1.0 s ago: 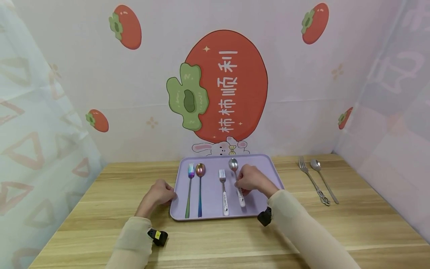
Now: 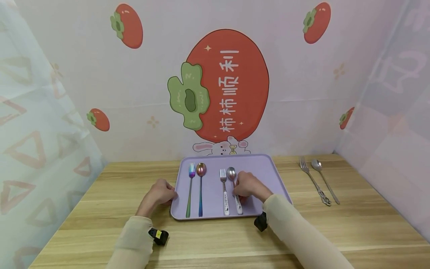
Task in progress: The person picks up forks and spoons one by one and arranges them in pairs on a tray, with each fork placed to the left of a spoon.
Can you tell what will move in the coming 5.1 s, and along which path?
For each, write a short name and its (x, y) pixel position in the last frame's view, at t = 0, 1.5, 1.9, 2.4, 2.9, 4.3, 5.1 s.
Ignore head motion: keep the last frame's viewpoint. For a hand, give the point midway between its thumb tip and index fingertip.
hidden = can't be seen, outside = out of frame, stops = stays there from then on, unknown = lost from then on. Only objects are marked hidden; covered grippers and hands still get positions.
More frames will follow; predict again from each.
right hand: (232, 194) (231, 195) (232, 195) (232, 193) (236, 186) (259, 175) (272, 173)

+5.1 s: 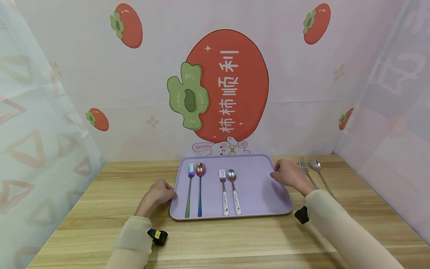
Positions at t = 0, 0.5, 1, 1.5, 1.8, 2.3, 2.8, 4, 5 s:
right hand: (272, 174) (280, 175) (288, 176) (293, 175) (301, 175) (308, 175) (309, 177) (310, 175) (312, 181)

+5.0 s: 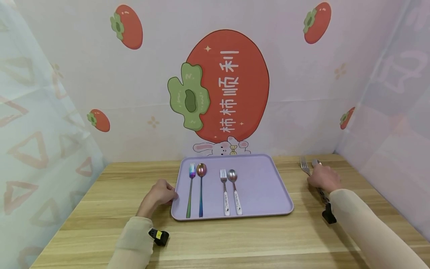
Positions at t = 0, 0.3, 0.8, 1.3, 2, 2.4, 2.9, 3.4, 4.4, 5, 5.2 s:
silver fork with ornate handle: (314, 182) (315, 182) (314, 181) (314, 180) (315, 179) (316, 175) (314, 170) (306, 167) (287, 168) (277, 169) (274, 169)
right hand: (313, 181) (314, 181) (313, 182) (314, 181) (313, 178) (314, 176) (313, 171) (305, 169) (289, 169) (277, 171) (275, 172)

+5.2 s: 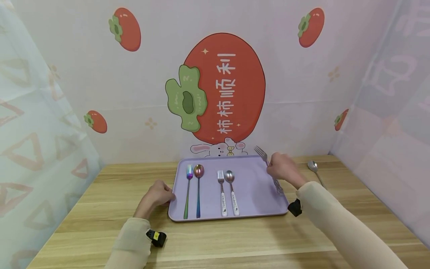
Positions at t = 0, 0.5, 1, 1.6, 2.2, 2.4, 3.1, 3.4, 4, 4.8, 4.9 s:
silver fork with ornate handle: (271, 170) (266, 172) (262, 176) (258, 181) (255, 184) (255, 184) stops
right hand: (271, 172) (266, 175) (263, 179) (258, 183) (256, 185) (255, 185) stops

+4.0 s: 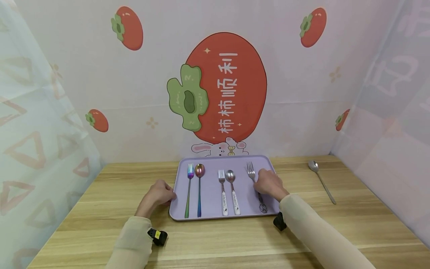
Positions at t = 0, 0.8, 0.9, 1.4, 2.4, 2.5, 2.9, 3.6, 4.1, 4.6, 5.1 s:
right hand: (257, 187) (257, 188) (257, 188) (257, 188) (252, 178) (253, 178) (261, 176) (279, 175) (299, 174) (314, 176) (320, 178)

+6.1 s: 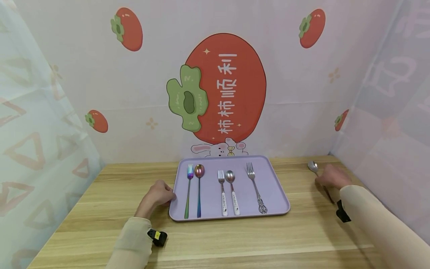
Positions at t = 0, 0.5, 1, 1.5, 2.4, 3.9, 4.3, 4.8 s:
long plain silver spoon: (322, 182) (323, 182) (322, 182) (322, 182) (321, 182) (314, 178) (303, 174) (297, 172)
right hand: (321, 183) (320, 182) (319, 183) (319, 184) (316, 184) (310, 176) (302, 174) (297, 173)

